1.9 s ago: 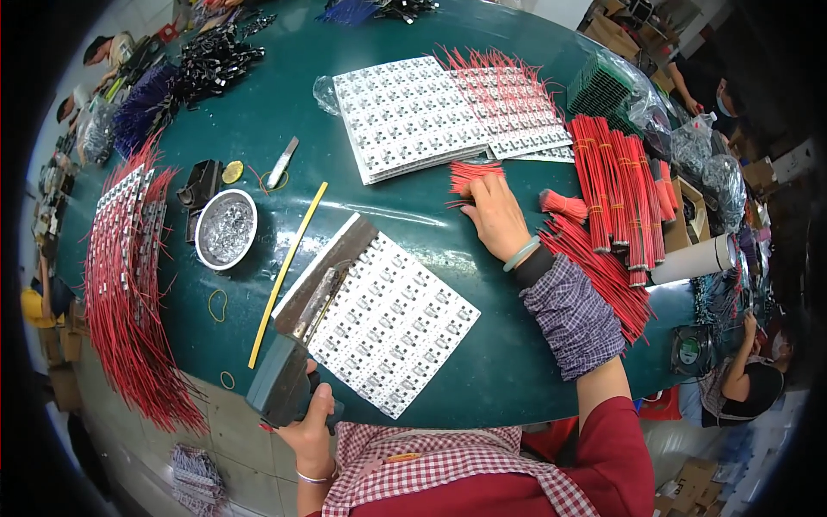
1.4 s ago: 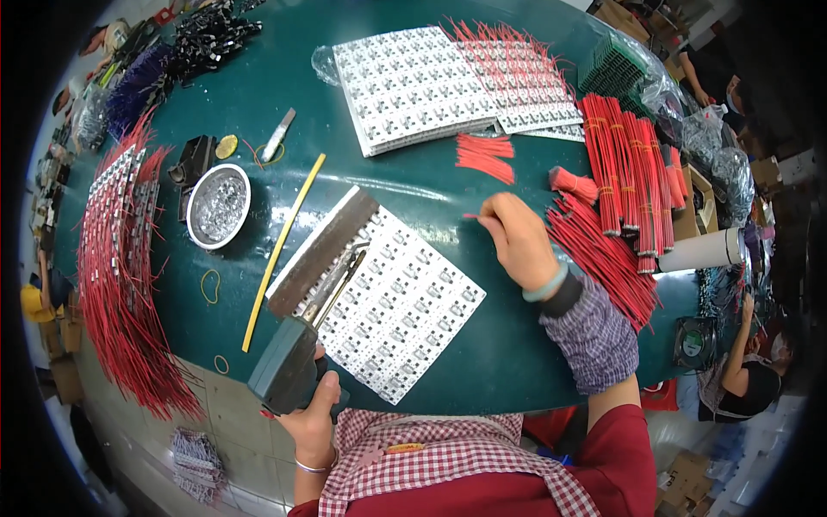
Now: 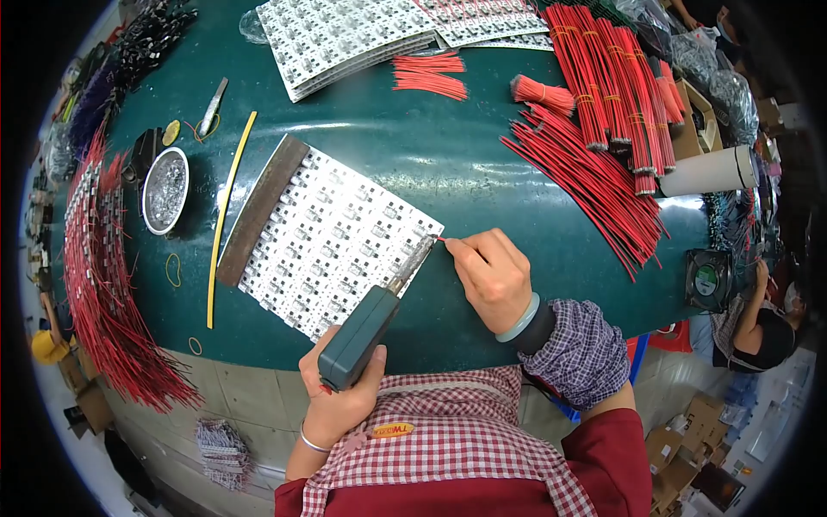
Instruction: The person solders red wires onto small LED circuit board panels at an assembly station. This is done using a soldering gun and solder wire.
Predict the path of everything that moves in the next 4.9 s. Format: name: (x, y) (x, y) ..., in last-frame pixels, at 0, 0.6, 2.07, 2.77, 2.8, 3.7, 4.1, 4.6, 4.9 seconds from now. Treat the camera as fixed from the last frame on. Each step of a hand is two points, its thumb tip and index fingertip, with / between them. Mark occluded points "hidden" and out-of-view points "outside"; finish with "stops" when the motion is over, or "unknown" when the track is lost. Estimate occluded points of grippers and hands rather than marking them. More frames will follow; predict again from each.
dark green soldering gun: (366, 328) (356, 336) (350, 338) (315, 338) (311, 340) (310, 340) (317, 350) (343, 349) (352, 348)
small bunch of short red wires: (430, 84) (430, 84) (430, 84) (427, 80) (423, 82) (432, 108) (457, 169) (438, 261) (438, 260)
left hand: (380, 349)/(371, 337) (376, 354)/(366, 344) (371, 357)/(362, 346) (339, 357)/(318, 331) (339, 359)/(318, 333) (338, 360)/(319, 335) (345, 366)/(326, 342) (366, 366)/(354, 355) (370, 365)/(360, 351)
right hand: (460, 255)/(454, 242) (461, 251)/(457, 243) (459, 260)/(455, 248) (439, 96)/(435, 83) (433, 92)/(429, 79) (456, 114)/(440, 106) (471, 182)/(463, 173) (455, 270)/(446, 259) (456, 275)/(444, 258)

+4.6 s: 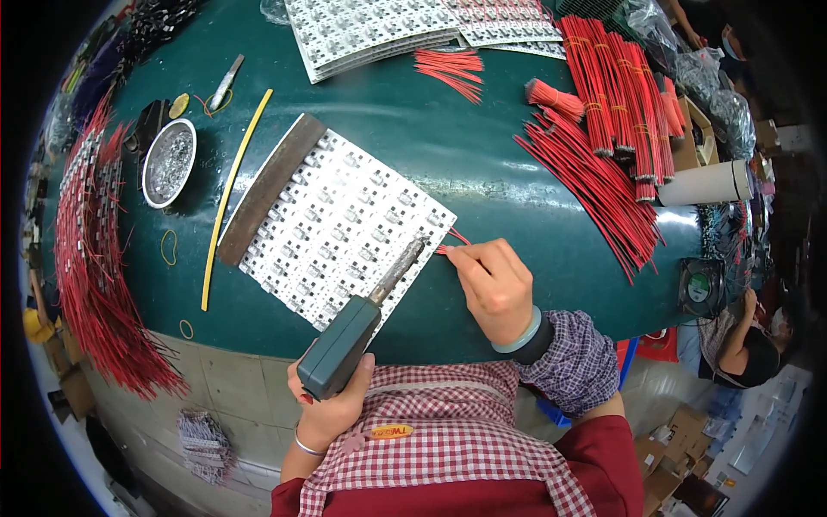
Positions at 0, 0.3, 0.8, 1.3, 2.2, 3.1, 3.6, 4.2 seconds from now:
dark green soldering gun: (345, 337) (355, 337) (354, 341) (345, 343) (354, 341) (338, 352) (349, 353) (338, 358)
small bunch of short red wires: (447, 252) (448, 250) (448, 251) (479, 263) hidden (438, 268) stops
left hand: (368, 356)/(357, 344) (373, 355)/(364, 340) (370, 361)/(364, 348) (365, 362)/(354, 342) (367, 360)/(362, 348) (358, 371)/(348, 353) (362, 371)/(358, 362) (354, 375)/(347, 359)
right hand: (464, 263)/(456, 250) (464, 267)/(455, 249) (464, 268)/(456, 249) (497, 281)/(491, 264) unknown

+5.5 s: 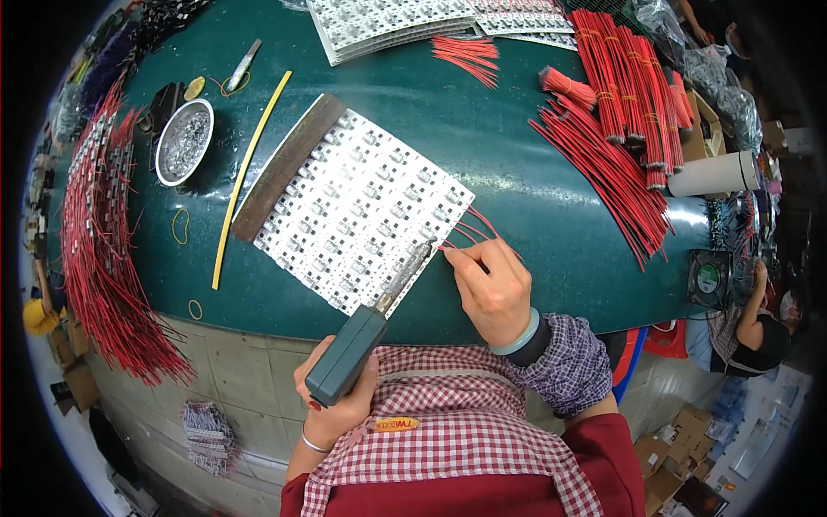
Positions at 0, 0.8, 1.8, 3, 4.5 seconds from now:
dark green soldering gun: (353, 346) (355, 347) (357, 342) (359, 353) (336, 377)
left hand: (367, 362)/(363, 350) (371, 361)/(366, 349) (373, 359)/(368, 347) (370, 371)/(366, 361) (362, 382)/(353, 367)

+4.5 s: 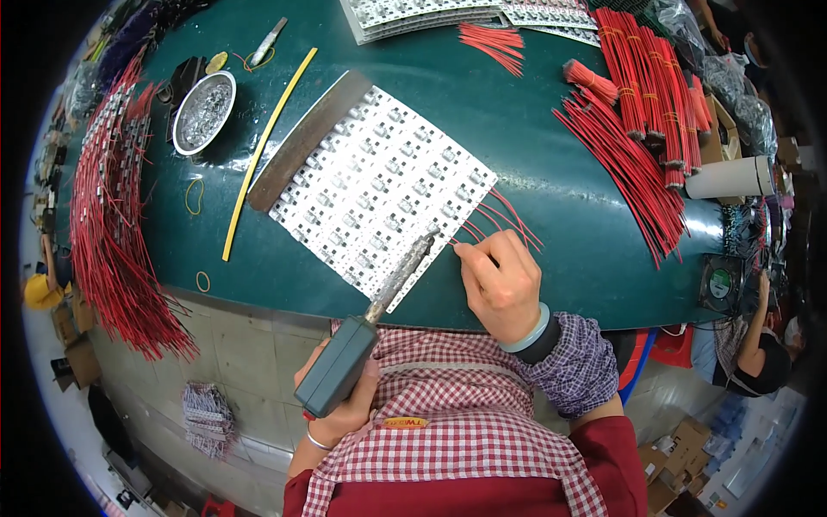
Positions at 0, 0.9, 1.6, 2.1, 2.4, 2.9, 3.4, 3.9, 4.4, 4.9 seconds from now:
dark green soldering gun: (342, 358) (321, 322) (302, 308) (317, 308) (321, 311) (322, 315) (316, 312) (341, 339) (348, 345) (352, 345)
small bunch of short red wires: (461, 243) (474, 224) stops
small bunch of short red wires: (495, 52) (495, 52) (477, 46) (476, 52) (478, 53) (471, 61) (488, 158) (450, 243) (444, 256) (445, 254)
left hand: (369, 365)/(360, 348) (357, 337)/(342, 308) (337, 320)/(314, 290) (354, 322)/(339, 297) (350, 324)/(334, 300) (352, 331)/(334, 306) (350, 336)/(328, 301) (366, 353)/(357, 337) (366, 364)/(358, 347) (366, 361)/(359, 345)
right hand: (468, 257)/(463, 249) (476, 218)/(469, 190) (486, 58)/(490, 53) (491, 68)/(489, 60) (497, 63)/(489, 51) (485, 95)/(490, 93) (510, 172)/(496, 161) (467, 257)/(459, 243) (464, 267)/(457, 254) (465, 268)/(457, 252)

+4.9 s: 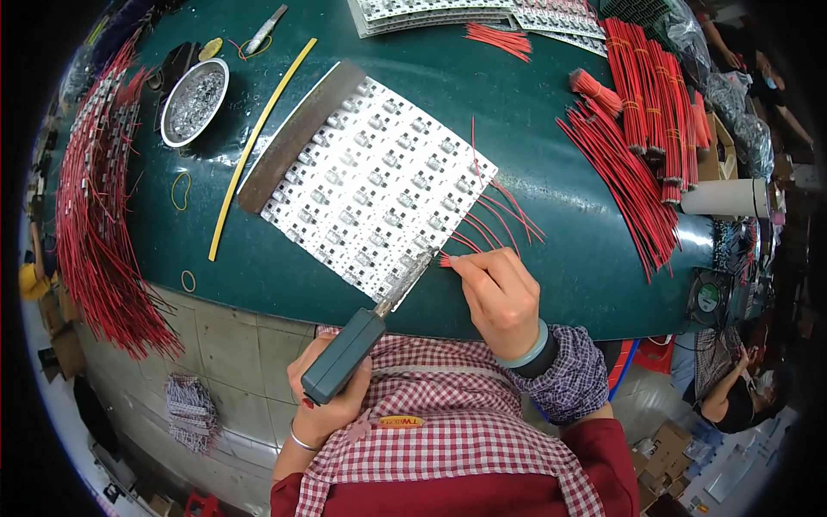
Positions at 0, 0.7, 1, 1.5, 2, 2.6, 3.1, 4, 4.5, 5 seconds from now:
dark green soldering gun: (350, 348) (338, 358) (346, 357) (340, 367) (333, 370) (342, 367) (330, 375) (342, 369) (332, 375) (343, 367)
small bunch of short red wires: (450, 262) (442, 265) (441, 263) (441, 264) (434, 274) (429, 275) (429, 277) (425, 282) stops
left hand: (364, 364)/(357, 349) (354, 372)/(347, 355) (359, 367)/(354, 352) (359, 371)/(352, 359) (351, 380)/(343, 363) (355, 377)/(350, 364) (348, 382)/(341, 368) (355, 381)/(349, 369) (347, 387)/(338, 371) (354, 378)/(349, 366)
right hand: (468, 275)/(461, 259) (460, 275)/(456, 261) (459, 276)/(453, 260) (460, 276)/(449, 261) (454, 285)/(447, 269) (449, 289)/(440, 271) (450, 287)/(439, 272) stops

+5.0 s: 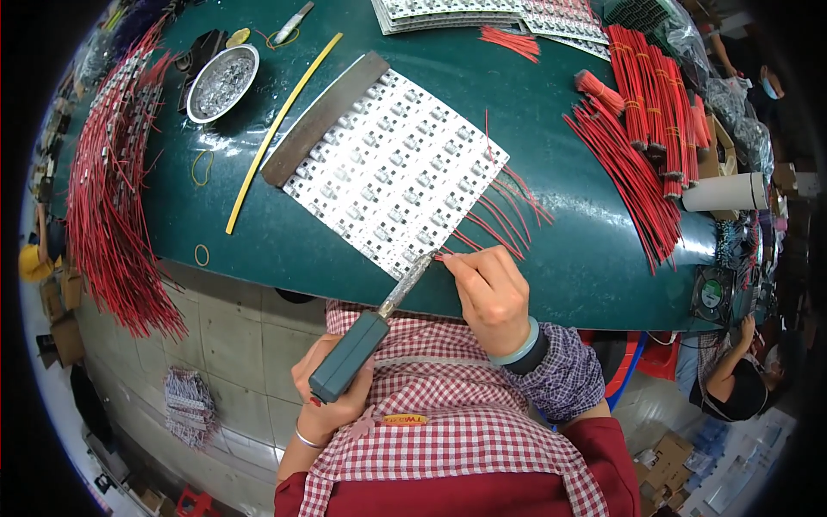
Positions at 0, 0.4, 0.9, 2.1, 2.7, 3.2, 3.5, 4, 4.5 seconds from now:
dark green soldering gun: (355, 348) (341, 356) (342, 361) (343, 366) (333, 374) (333, 371) (339, 372) (333, 380) (319, 363)
small bunch of short red wires: (445, 258) (444, 257) (438, 267) (437, 267) (435, 265) (434, 273) (430, 274) (430, 272) (449, 263)
left hand: (367, 360)/(362, 347) (358, 369)/(351, 356) (357, 371)/(350, 357) (358, 374)/(350, 359) (353, 379)/(344, 366) (351, 385)/(343, 370) (355, 383)/(347, 370) (352, 382)/(343, 370) (348, 374)/(338, 368)
right hand: (461, 273)/(454, 257) (461, 273)/(453, 256) (449, 282)/(444, 268) (446, 284)/(440, 273) (446, 284)/(439, 273) (444, 290)/(436, 279) (440, 292)/(430, 280) (438, 292)/(429, 280) (460, 287)/(450, 281)

